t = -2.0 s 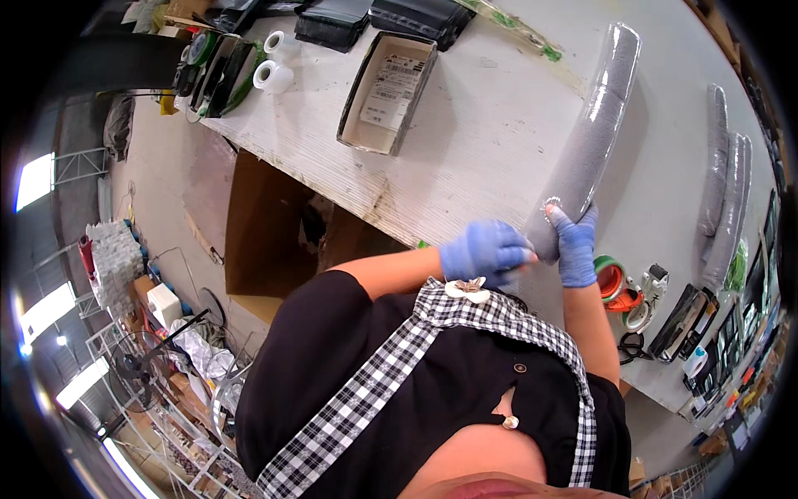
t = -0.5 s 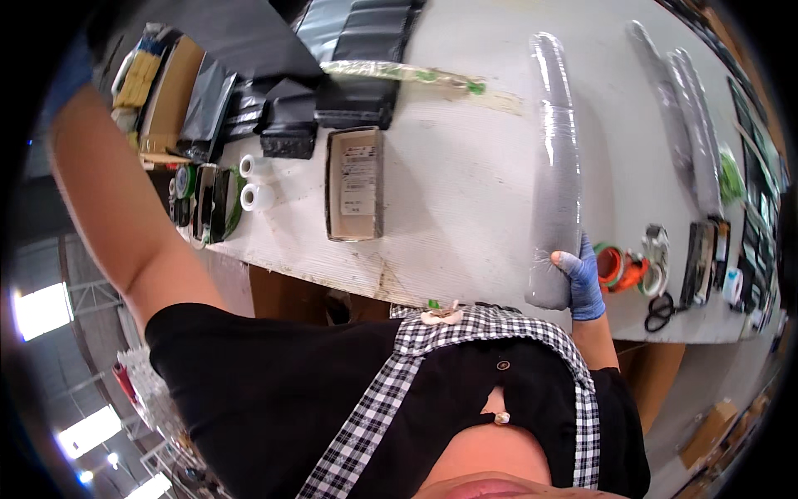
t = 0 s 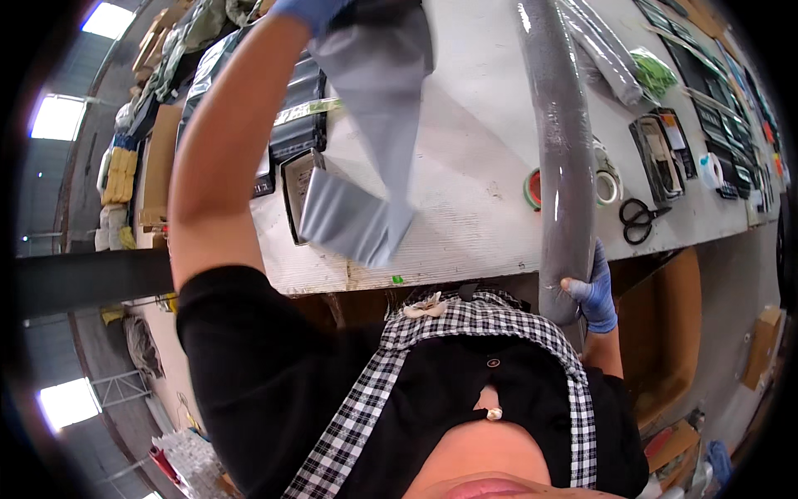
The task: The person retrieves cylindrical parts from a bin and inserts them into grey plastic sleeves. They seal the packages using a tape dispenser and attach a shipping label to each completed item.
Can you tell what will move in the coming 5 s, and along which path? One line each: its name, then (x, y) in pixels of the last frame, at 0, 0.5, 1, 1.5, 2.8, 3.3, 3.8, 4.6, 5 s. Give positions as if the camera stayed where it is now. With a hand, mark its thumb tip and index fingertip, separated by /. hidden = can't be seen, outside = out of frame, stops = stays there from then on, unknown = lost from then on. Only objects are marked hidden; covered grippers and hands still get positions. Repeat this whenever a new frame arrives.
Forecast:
plastic-wrapped grey roll: (564, 150) (578, 168) (501, 192) (515, 205) (531, 200) (509, 249) (526, 262) (444, 200) (457, 209)
grey plastic mailer sleeve: (380, 87) (309, 4) (465, 156) (455, 150) (444, 106) (442, 101) (467, 103) (452, 81) (426, 124)
grey plastic mailer sleeve: (345, 218) (415, 0) (401, 95) (367, 77) (356, 91) stops
left hand: outside outside (428, 179)/(425, 146) (374, 118)/(354, 105) (453, 168)/(453, 140) (449, 162)/(452, 154) (463, 150)/(463, 140) (427, 163)/(427, 164) (446, 230)/(420, 214)
right hand: (565, 282)/(573, 233) (570, 294)/(580, 248) (520, 283)/(536, 246) (520, 285)/(533, 264) (570, 310)/(565, 280) (542, 351)/(558, 309) (563, 341)/(573, 292) (476, 157)/(477, 157) (584, 189)/(584, 185)

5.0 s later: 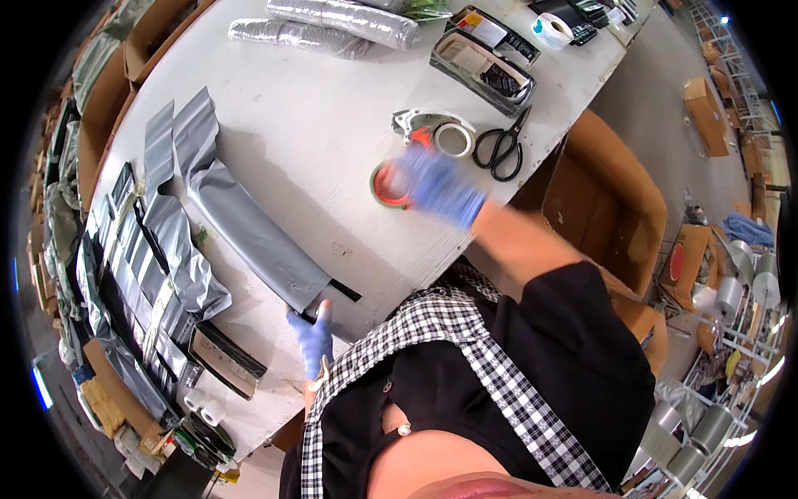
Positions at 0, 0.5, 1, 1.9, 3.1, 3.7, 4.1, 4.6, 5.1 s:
plastic-wrapped grey roll: (315, 276) (334, 285) (366, 289) (372, 290) hidden hidden hidden hidden hidden
grey plastic mailer sleeve: (243, 218) (237, 199) (258, 204) (272, 206) (279, 228) (315, 277) (319, 275) (312, 267) (291, 255)
left hand: (320, 301)/(296, 299) (305, 274)/(285, 269) (336, 272)/(291, 274) (329, 264)/(321, 263) (351, 324)/(350, 319) (364, 350)/(364, 343) (368, 352)/(365, 343) (290, 294)/(289, 287) (310, 304)/(306, 295)
right hand: (398, 179)/(397, 172) (459, 58)/(455, 59) (454, 54)/(456, 49) (353, 262)/(343, 241) (352, 311)/(347, 302) (394, 332)/(388, 327) (408, 345)/(406, 338) (346, 253)/(333, 250) (335, 275)/(328, 276)

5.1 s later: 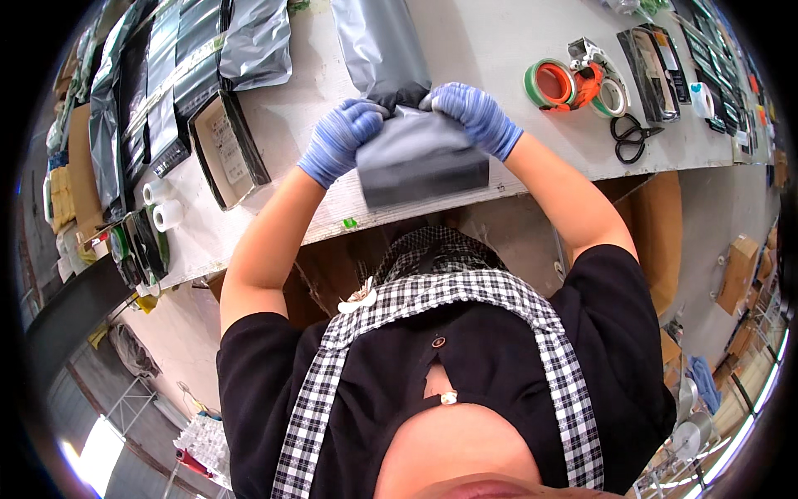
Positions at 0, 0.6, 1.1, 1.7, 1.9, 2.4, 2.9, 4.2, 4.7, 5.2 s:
grey plastic mailer sleeve: (393, 75) (410, 148) (409, 110) (412, 126) (412, 126) (412, 126) (412, 126) (412, 126) (412, 126) (410, 135)
white shipping label: (228, 150) (228, 150) (228, 150) (228, 150) (229, 135) (205, 170) (401, 162) (388, 246) (417, 135) (399, 77)
left hand: (379, 135)/(382, 122) (388, 199)/(389, 196) (442, 226)/(408, 182) (243, 167)/(246, 146) (245, 162)/(249, 149) (245, 191)/(239, 190) (379, 233)/(377, 213) (395, 241)/(389, 236) (253, 278)/(249, 277) (380, 172)/(375, 129)
right hand: (437, 118)/(429, 114) (443, 180)/(452, 174) (442, 215)/(457, 166) (467, 200)/(480, 156) (483, 188)/(489, 150) (434, 207)/(422, 174) (423, 166)/(415, 161) (405, 244)/(396, 231) (481, 127)/(472, 125) (450, 104)/(437, 86)

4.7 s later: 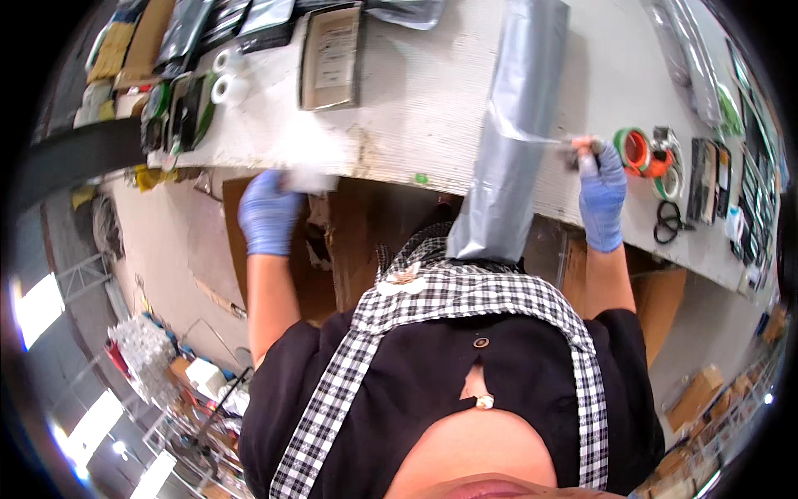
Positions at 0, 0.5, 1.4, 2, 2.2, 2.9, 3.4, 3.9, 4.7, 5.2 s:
grey plastic mailer sleeve: (514, 131) (517, 126) (510, 137) (580, 126) stops
white shipping label: (526, 130) (521, 78) (515, 88) (546, 109) stops
orange tape dispenser with green tape: (641, 153) (641, 153) (636, 155) (646, 255) (653, 277) (657, 309) (639, 305) (638, 302) (665, 304) (635, 331)
white tape dispenser: (667, 166) (667, 166) (667, 166) (596, 177) (610, 184) (648, 191) (650, 202) (652, 205) stops
left hand: (290, 191)/(286, 188) (480, 144)/(498, 106) (485, 246)/(468, 222) (566, 194)/(602, 186) (592, 187)/(615, 181) (643, 183)/(653, 180) (637, 219)/(648, 195) (636, 218)/(648, 193) (634, 215)/(646, 194) (636, 206)/(651, 186)
right hand: (578, 150)/(572, 145) (548, 122)/(546, 102) (622, 164)/(626, 143) (633, 249)/(642, 230) (631, 280)/(644, 264) (614, 304)/(632, 301) (634, 330)/(637, 319) (637, 323)/(638, 318) (656, 281)/(655, 286) (628, 317)/(627, 320)

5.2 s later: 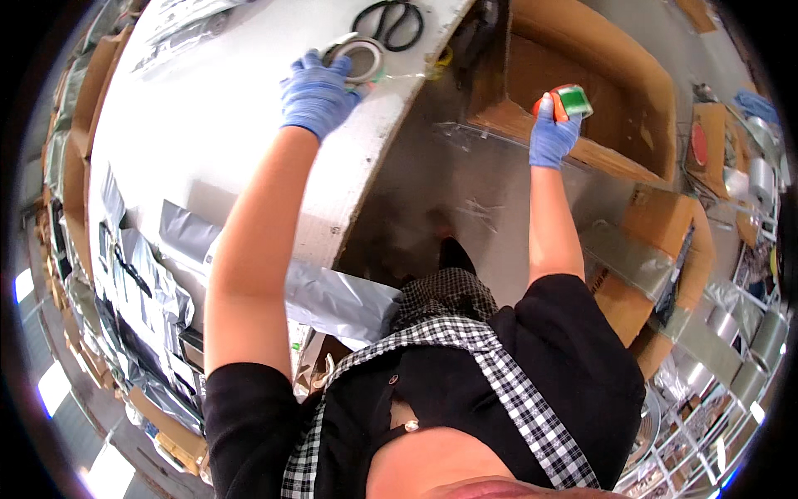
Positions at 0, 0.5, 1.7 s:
orange tape dispenser with green tape: (562, 104) (487, 233) (393, 225)
white tape dispenser: (354, 60) (330, 105) hidden
left hand: (367, 87)/(343, 60) (436, 304)/(421, 255) (330, 330)/(324, 310)
right hand: (550, 98)/(556, 98) (537, 189)/(512, 191) (402, 194)/(396, 185)

